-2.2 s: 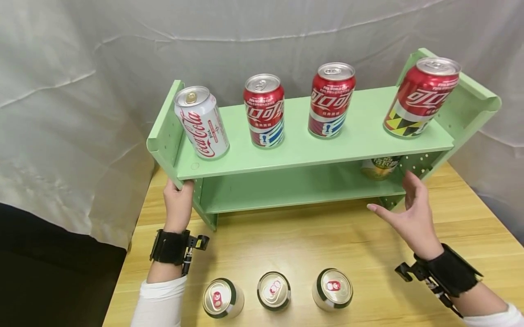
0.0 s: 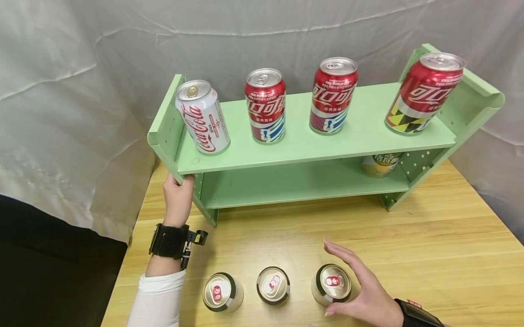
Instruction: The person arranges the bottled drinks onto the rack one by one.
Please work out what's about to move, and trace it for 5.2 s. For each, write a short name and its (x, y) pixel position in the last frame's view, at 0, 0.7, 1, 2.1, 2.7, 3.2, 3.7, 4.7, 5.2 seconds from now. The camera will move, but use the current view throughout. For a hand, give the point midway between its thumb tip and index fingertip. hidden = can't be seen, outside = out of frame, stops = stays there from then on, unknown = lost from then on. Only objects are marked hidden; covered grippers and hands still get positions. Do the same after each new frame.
green and gold drink can: (332, 284) (332, 284) (332, 284) (332, 283) (335, 278) (338, 265) (344, 248) (342, 204) (336, 181)
right hand: (330, 280) (327, 284) (326, 285) (324, 283) (326, 277) (330, 264) (335, 248) (337, 199) (332, 176)

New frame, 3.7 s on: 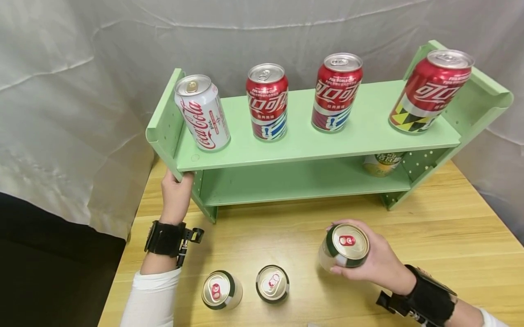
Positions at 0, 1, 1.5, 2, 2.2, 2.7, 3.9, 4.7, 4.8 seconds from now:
green and gold drink can: (345, 248) (344, 203) (337, 180) (333, 172) stops
right hand: (336, 248) (339, 199) (334, 174) (330, 157) (328, 153) (327, 147) (347, 175) (334, 206) (326, 211)

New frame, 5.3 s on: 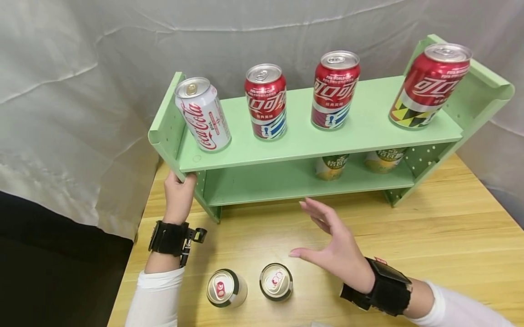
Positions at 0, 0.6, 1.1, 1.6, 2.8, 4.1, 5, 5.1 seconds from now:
green and gold drink can: (276, 282) (276, 282) (276, 282) (276, 282) (275, 283) (283, 251) (287, 227) (288, 220)
right hand: (301, 227) (277, 253) (275, 271) (275, 277) (270, 286) (278, 254) (283, 230) (284, 223)

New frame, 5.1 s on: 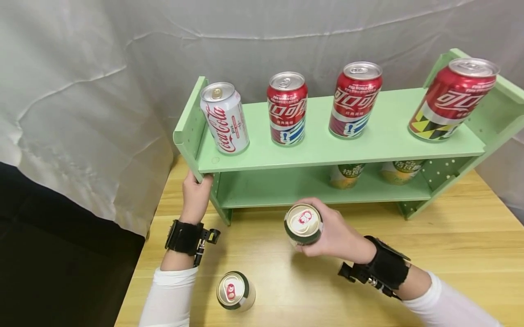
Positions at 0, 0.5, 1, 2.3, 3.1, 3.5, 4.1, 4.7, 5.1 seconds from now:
green and gold drink can: (303, 225) (301, 201) (298, 187) (292, 178) stops
right hand: (298, 227) (298, 203) (294, 191) (292, 167) (296, 172) (302, 184) (304, 215) (273, 263) (257, 285)

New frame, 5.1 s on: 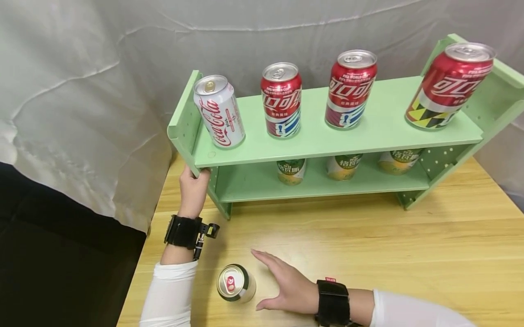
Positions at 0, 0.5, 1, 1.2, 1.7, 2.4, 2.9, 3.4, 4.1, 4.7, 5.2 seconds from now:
green and gold drink can: (236, 283) (236, 283) (229, 284) (228, 285) (229, 285) (238, 286) (244, 276) (244, 261) (247, 211) (244, 187) (241, 182)
right hand: (256, 278) (241, 287) (227, 284) (225, 285) (227, 285) (235, 287) (240, 279) (238, 264) (242, 214) (240, 190) (237, 178)

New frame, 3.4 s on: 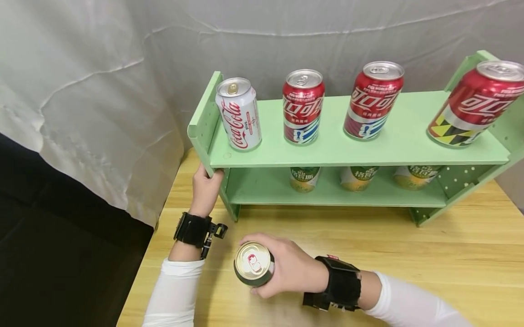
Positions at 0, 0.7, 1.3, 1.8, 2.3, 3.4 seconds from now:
green and gold drink can: (255, 265) (261, 215) (257, 191) (255, 185) (253, 185) (253, 181)
right hand: (248, 268) (255, 217) (253, 193) (250, 180) (249, 178) (247, 167)

